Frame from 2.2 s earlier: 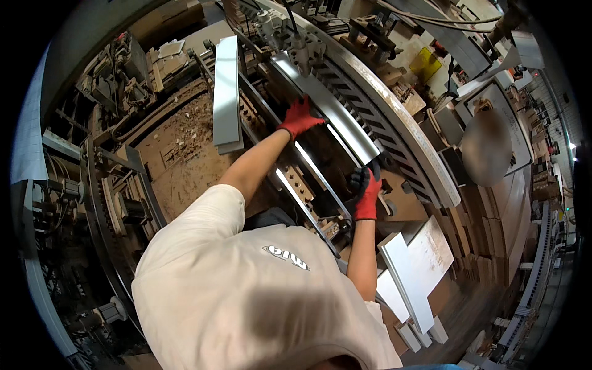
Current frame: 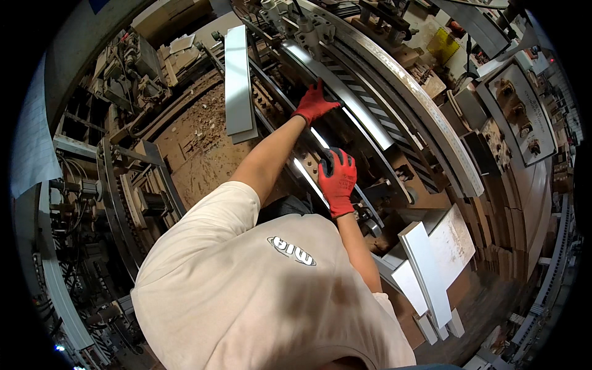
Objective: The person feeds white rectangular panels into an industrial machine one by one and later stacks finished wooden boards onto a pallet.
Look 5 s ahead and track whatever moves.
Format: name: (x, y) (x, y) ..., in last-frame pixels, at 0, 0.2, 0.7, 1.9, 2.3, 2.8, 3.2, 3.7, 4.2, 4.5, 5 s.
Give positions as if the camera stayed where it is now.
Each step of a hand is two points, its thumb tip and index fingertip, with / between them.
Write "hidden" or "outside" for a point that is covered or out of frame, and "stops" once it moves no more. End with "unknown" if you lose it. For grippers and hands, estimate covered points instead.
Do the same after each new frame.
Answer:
long white rectangular panel: (343, 92) (343, 91) (344, 91) (342, 91) (350, 90) (315, 106) (244, 82) (239, 74) (243, 70) (233, 72) (238, 81)
long white rectangular panel: (429, 274) (429, 274) (429, 274) (429, 274) (429, 274) (429, 274) (429, 274) (429, 274) (429, 274) (428, 274) (425, 261)
left hand: (340, 105)/(317, 77) (338, 105)/(317, 76) (339, 105)/(317, 77) (338, 105)/(317, 78) (342, 104)/(321, 77) (317, 126)/(304, 116) (239, 102)/(233, 95) (237, 92)/(214, 83) (254, 99)/(230, 85) (253, 98)/(225, 78) (347, 186)/(357, 161)
right hand: (322, 165)/(329, 151) (322, 164)/(328, 151) (322, 165)/(329, 151) (364, 154)/(382, 149) (366, 148)/(378, 143) (363, 187)/(368, 176) (358, 190)/(365, 178) (369, 213)/(376, 198) (419, 264)/(434, 253) (411, 285)/(433, 270) (418, 283)/(436, 267)

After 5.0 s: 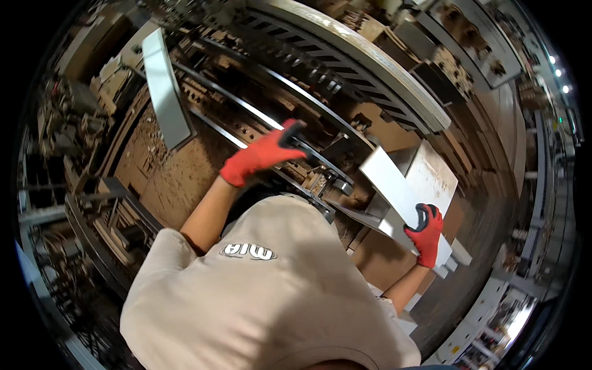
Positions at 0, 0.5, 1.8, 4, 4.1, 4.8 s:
long white rectangular panel: (408, 203) (301, 107) (271, 56) stops
left hand: (300, 154)/(303, 124) (262, 93)/(264, 100) (255, 51)/(229, 46) (274, 76)/(244, 55) stops
right hand: (408, 227)/(421, 207) (353, 165)/(369, 144) (334, 103)/(333, 96) (323, 183)/(344, 171) stops

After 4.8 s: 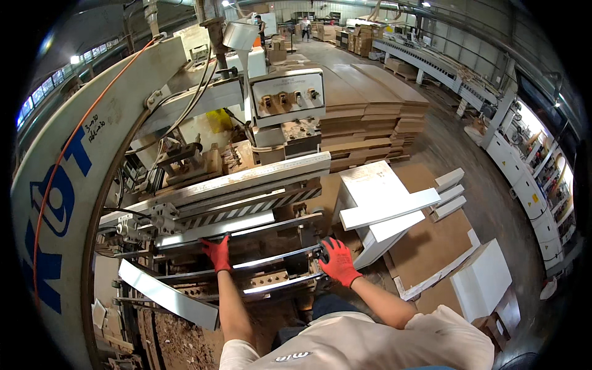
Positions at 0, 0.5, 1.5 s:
right hand: (320, 261)/(324, 242) (320, 261)/(324, 241) (273, 249)/(274, 233)

